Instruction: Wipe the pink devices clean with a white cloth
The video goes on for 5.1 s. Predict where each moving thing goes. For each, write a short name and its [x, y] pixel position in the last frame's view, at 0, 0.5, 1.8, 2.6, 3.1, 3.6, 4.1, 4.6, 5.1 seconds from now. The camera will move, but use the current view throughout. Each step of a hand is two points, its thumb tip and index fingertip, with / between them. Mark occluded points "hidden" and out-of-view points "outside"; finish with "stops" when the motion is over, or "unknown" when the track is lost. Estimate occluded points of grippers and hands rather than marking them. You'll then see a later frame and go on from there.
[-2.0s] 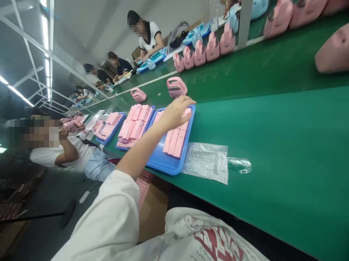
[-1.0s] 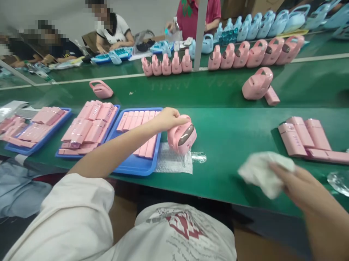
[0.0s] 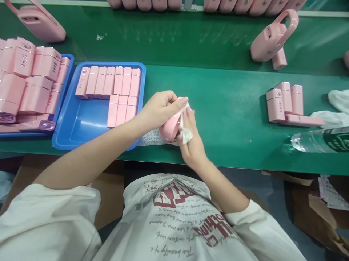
white cloth: [186, 129] [211, 106] [178, 108] [195, 119] [182, 137] [257, 125] [242, 127] [194, 78] [196, 73]
pink speaker with handle: [173, 123] [180, 122] [161, 119] [163, 131] [160, 122] [169, 107] [188, 54] [167, 29] [185, 34]
pink speaker with handle: [39, 22] [39, 22] [39, 22] [39, 22] [39, 22] [39, 22] [39, 22] [39, 22] outside
pink stick-shaped microphone: [275, 105] [275, 105] [275, 105] [275, 105] [275, 105] [274, 100] [247, 99] [229, 49] [229, 49]
left hand: [188, 99]/[176, 111] [175, 139]/[163, 118] [177, 138]/[161, 113] [167, 154]/[161, 117] [141, 122]/[161, 115] [172, 115]/[166, 103] [189, 77]/[181, 54] [176, 55]/[160, 36] outside
right hand: [178, 138]/[181, 111] [233, 96]/[204, 94] [166, 140]/[164, 113] [184, 101]/[166, 113] [175, 109]/[174, 121] [260, 115]/[275, 111] [239, 110]/[246, 103] [195, 66]/[194, 66] [197, 59]/[196, 66]

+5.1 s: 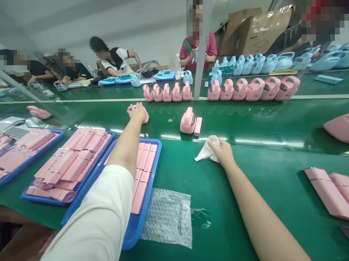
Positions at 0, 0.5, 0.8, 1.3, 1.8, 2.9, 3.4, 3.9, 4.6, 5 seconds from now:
white cloth: [208, 150] [213, 147] [219, 163] [235, 178] [210, 192] [207, 203] [177, 235] [200, 195] [218, 194] [304, 196]
pink speaker with handle: [140, 114] [158, 134] [179, 225] [174, 219] [163, 224] [183, 225] [178, 233] [176, 230] [186, 231] [204, 217]
left hand: [153, 107]/[147, 104] [148, 122]/[154, 121] [171, 180]/[172, 182] [148, 226]/[157, 229] [146, 207]/[153, 196] [159, 196]/[164, 181] [172, 220]/[174, 195] [174, 227]/[174, 199] [188, 238]/[173, 204] [193, 202]/[186, 176]
right hand: [208, 141]/[208, 143] [217, 139]/[217, 142] [218, 154]/[222, 155] [241, 169]/[241, 169] [217, 182]/[214, 182] [207, 192]/[208, 209] [183, 259]/[167, 245] [181, 255]/[188, 213] [223, 174]/[222, 188] [309, 196]/[319, 186]

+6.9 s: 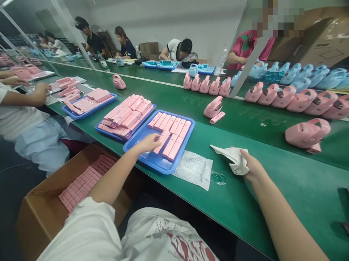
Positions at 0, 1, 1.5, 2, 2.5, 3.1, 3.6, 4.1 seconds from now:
white cloth: [233, 158] [236, 159] [218, 159] [279, 159] [257, 160] [242, 163] [227, 164] [247, 157]
pink stick-shaped microphone: [161, 141] [202, 159] [213, 178] hidden hidden hidden hidden hidden
pink stick-shaped microphone: [170, 146] [170, 146] [170, 146] [170, 146] [170, 145] [180, 155] [210, 177] [200, 144]
left hand: [162, 144]/[163, 142] [200, 151]/[210, 160] [214, 165]/[219, 175] unknown
right hand: [236, 149]/[232, 150] [240, 153]/[236, 150] [224, 166]/[216, 158] [297, 153]/[278, 147] [272, 150]/[258, 147] [250, 154]/[243, 151] [235, 158]/[220, 158] [255, 150]/[248, 150]

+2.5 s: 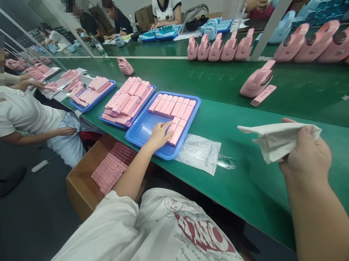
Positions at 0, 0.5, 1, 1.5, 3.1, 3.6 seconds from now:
white cloth: [278, 140] [257, 144] [234, 148] [265, 137] [251, 142] [250, 142]
pink stick-shaped microphone: [171, 129] [180, 140] [215, 162] [205, 126] [225, 148] [226, 144]
left hand: [172, 131]/[172, 121] [178, 138]/[183, 132] [219, 164]/[219, 156] [202, 128]/[202, 127] [239, 178]/[226, 141] [230, 151]/[231, 153]
right hand: [306, 125]/[283, 122] [269, 133]/[260, 129] [246, 140]/[226, 141] [278, 127]/[267, 127] [263, 131]/[257, 134] [261, 132]/[254, 134]

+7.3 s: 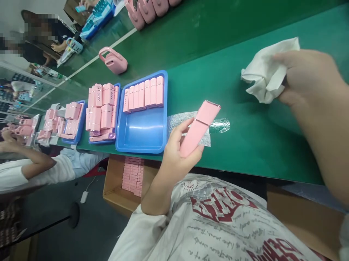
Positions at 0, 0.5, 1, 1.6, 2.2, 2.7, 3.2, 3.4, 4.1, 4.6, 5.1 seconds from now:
white cloth: [268, 72] [266, 72] [235, 85] [187, 106] [231, 95] [225, 104] [224, 107] [226, 109] [215, 155] [214, 120] [214, 101]
pink speaker with handle: [114, 61] [114, 61] [114, 61] [114, 61] [114, 61] [114, 61] [114, 61] [114, 61] [114, 61] [114, 61] [132, 24]
pink stick-shaped microphone: [199, 129] [206, 129] [203, 125] [194, 116] [201, 117] [201, 119] [202, 119] [206, 120] [293, 56] outside outside
left hand: [201, 147]/[192, 120] [210, 154]/[201, 120] [177, 127]/[202, 126] [182, 121]/[198, 133] [189, 121]/[215, 117] [197, 125]/[214, 117] [191, 119]/[213, 122] [197, 124]/[218, 123] [306, 81]/[290, 63] [190, 29]/[189, 20] [153, 32]/[147, 28]

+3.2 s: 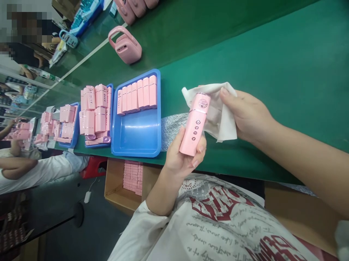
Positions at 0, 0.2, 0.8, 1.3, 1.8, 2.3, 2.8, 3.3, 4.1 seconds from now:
white cloth: [218, 110] [220, 112] [211, 160] [210, 123] [209, 102] [220, 91] [212, 98] [202, 89] hidden
pink speaker with handle: [127, 46] [127, 46] [127, 46] [127, 46] [134, 37] [183, 106] [185, 105] [184, 106] [189, 107]
pink stick-shaped microphone: [195, 125] [199, 124] [294, 50] outside stops
left hand: [184, 124]/[207, 127] [192, 127]/[213, 126] [308, 79]/[290, 58] [181, 23]/[180, 13] [143, 28]/[136, 23] [169, 114]/[178, 123] [193, 121]/[166, 94] [196, 123]/[168, 96] [199, 124]/[176, 99]
right hand: [217, 89]/[199, 98] [203, 104]/[197, 103] [196, 157]/[191, 147] [199, 110]/[194, 112] [205, 91]/[204, 90] [226, 67]/[219, 73] [203, 91]/[196, 88] [196, 124]/[184, 103] unknown

